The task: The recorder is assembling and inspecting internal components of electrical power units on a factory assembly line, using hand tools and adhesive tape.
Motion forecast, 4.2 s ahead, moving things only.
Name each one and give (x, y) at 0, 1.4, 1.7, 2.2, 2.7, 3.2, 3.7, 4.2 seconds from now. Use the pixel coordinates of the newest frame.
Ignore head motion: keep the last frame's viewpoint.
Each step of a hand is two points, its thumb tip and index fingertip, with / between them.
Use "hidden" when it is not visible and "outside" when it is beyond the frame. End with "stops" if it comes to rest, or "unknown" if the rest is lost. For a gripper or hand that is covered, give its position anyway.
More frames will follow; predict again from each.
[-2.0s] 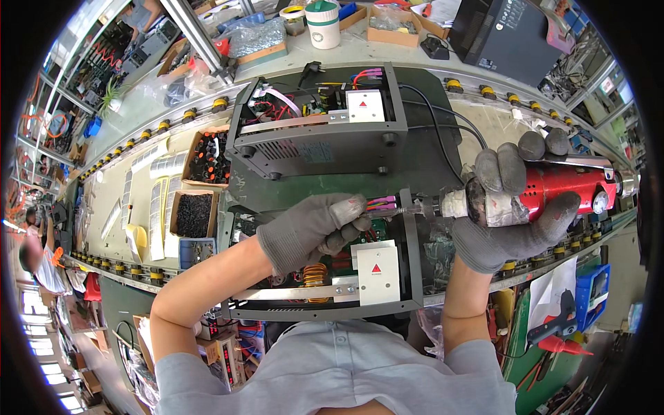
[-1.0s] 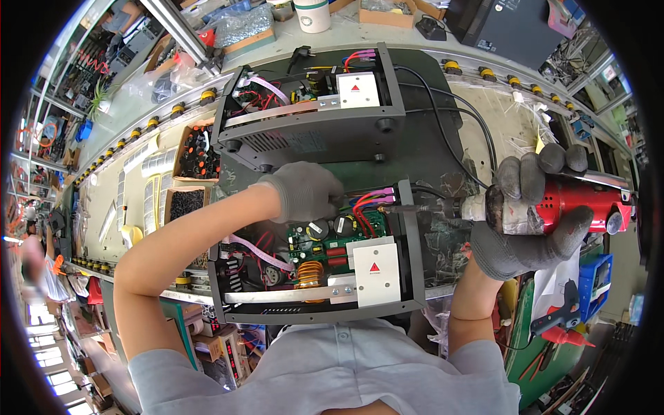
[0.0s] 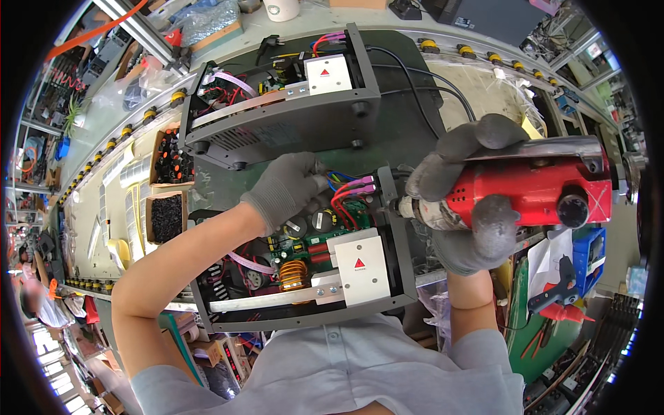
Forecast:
red pneumatic screwdriver: (508, 194) (433, 114) (419, 112) (420, 118) (576, 112) (528, 36) (503, 33) (526, 51)
left hand: (322, 183)/(325, 185) (336, 178)/(335, 181) (334, 180)/(333, 175) (332, 183)/(334, 177) (294, 125)/(312, 114) (284, 92)/(300, 118) (286, 88)/(299, 112) (273, 139)/(271, 119)
right hand: (489, 206)/(475, 119) (350, 162)/(354, 104) (339, 157)/(344, 104) (341, 157)/(343, 105) unknown

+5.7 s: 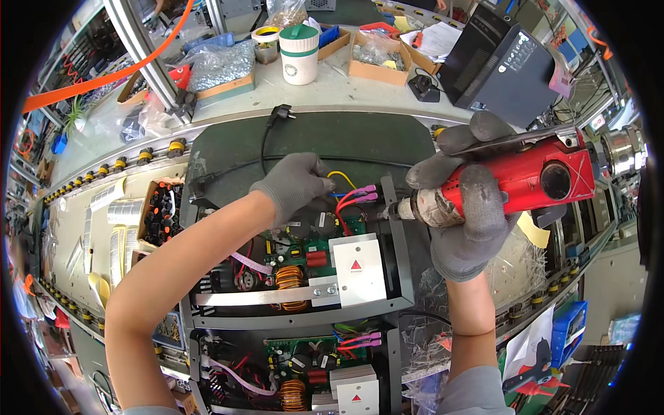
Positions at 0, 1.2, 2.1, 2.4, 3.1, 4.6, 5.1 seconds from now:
red pneumatic screwdriver: (503, 185) (473, 166) (417, 114) (426, 117) (413, 124) hidden hidden
open gray welder unit: (296, 257) (296, 257) (296, 257) (296, 257) (296, 257) (296, 257) (283, 236)
left hand: (333, 185)/(329, 182) (335, 202)/(328, 197) (339, 202)/(339, 196) (332, 202)/(338, 201) (332, 206)/(347, 204) (178, 247)/(190, 229) (182, 200)/(218, 179)
right hand: (463, 172)/(481, 116) (435, 169)/(443, 124) (354, 153)/(367, 111) (364, 156)/(373, 112) (359, 154)/(370, 111) (435, 124)/(433, 136) (445, 175)/(398, 149)

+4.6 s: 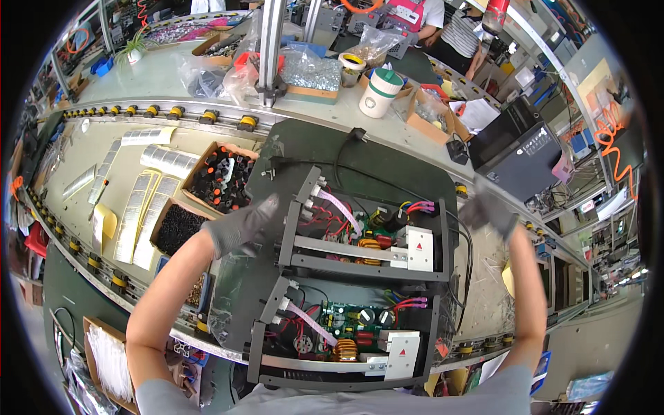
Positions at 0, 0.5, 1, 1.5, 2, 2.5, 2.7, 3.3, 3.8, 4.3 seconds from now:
open gray welder unit: (348, 334) (348, 334) (356, 333) (376, 310) (383, 295) (370, 312) stops
open gray welder unit: (365, 230) (387, 219) (383, 213) stops
left hand: (289, 201)/(285, 192) (301, 165)/(325, 163) (281, 279)/(292, 271) (285, 330)/(301, 279) (313, 203)/(309, 206) (245, 180)/(244, 176) (240, 177)/(238, 173) (239, 177)/(237, 168) (220, 175)/(231, 173) (252, 191)/(266, 185)
right hand: (482, 184)/(474, 192) (488, 216)/(463, 192) (452, 308)/(437, 307) (466, 325)/(467, 301) (463, 331)/(464, 326) (303, 364)/(300, 347) (269, 333)/(269, 322) (241, 330)/(247, 315) (488, 338)/(491, 335) (484, 253)/(482, 247)

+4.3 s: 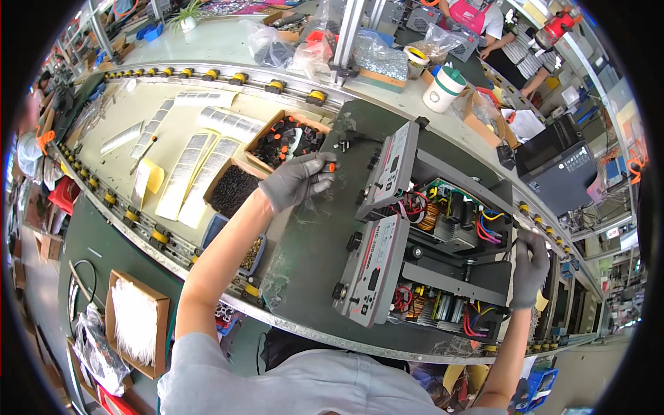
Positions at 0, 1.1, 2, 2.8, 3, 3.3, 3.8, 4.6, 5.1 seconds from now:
black knob with orange cap: (331, 167) (354, 174) (376, 185) stops
black knob with orange cap: hidden hidden hidden hidden (323, 206) (322, 236) (334, 259) (351, 290) (357, 294)
left hand: (319, 160)/(332, 158) (372, 180)/(380, 182) (378, 187)/(384, 185) (369, 180)/(375, 175) (312, 180)/(340, 184) (315, 233)/(332, 227) (325, 262)/(338, 249) (343, 286)/(354, 281) (352, 294)/(358, 284)
right hand: (523, 242)/(521, 237) (516, 194)/(512, 188) (517, 194)/(514, 187) (512, 191)/(510, 185) (513, 189)/(511, 182) (512, 186)/(510, 179) stops

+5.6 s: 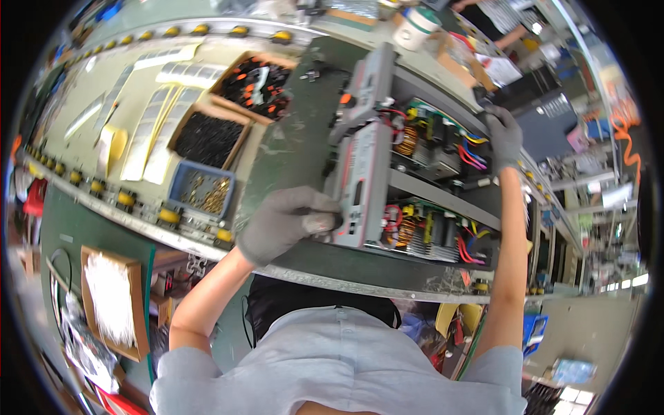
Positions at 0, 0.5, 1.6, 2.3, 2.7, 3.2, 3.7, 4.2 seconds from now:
strip of barcode labels: hidden hidden (413, 218) (484, 204) (454, 172) (444, 159) (440, 155) (429, 158)
left hand: (329, 224)/(334, 216) (270, 192)/(261, 155) (144, 129)/(135, 110) (502, 186)/(481, 165) (471, 152)/(478, 122) (460, 120)/(460, 94) (453, 115)/(456, 77) (432, 97)/(428, 89)
right hand: (488, 115)/(486, 108) (455, 97)/(449, 97) (406, 264)/(402, 257) (509, 197)/(510, 176) (485, 118)/(481, 106) (480, 119)/(485, 100) (462, 106)/(465, 92) (443, 93)/(439, 83)

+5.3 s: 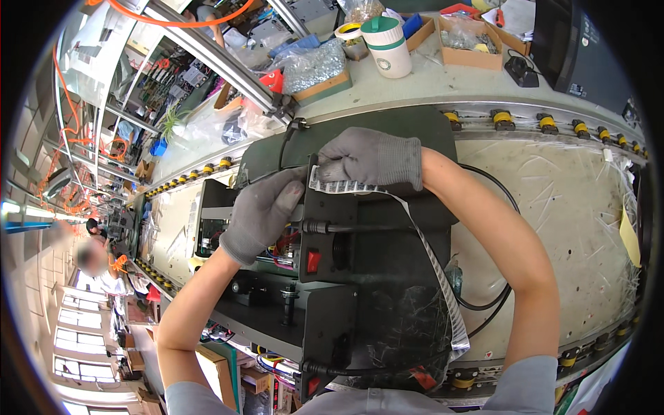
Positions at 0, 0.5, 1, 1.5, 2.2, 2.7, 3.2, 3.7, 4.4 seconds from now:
strip of barcode labels: (415, 223) (413, 226) (412, 227) (416, 230) (379, 347) (367, 347) (392, 323) (386, 320) (380, 320)
left hand: (299, 187)/(306, 172) (298, 190)/(303, 176) (299, 189)/(303, 175) (299, 185)/(303, 171) (315, 315)/(308, 301) (315, 327)/(309, 315) (329, 381)/(307, 307) (326, 381)/(307, 303) (325, 381)/(304, 300)
right hand: (335, 169)/(323, 169) (327, 178)/(320, 172) (319, 181)/(324, 176) (320, 177)/(327, 171) (323, 301)/(308, 280) (317, 319)/(313, 303) (338, 308)/(336, 295) (325, 309)/(326, 294) (319, 306)/(324, 291)

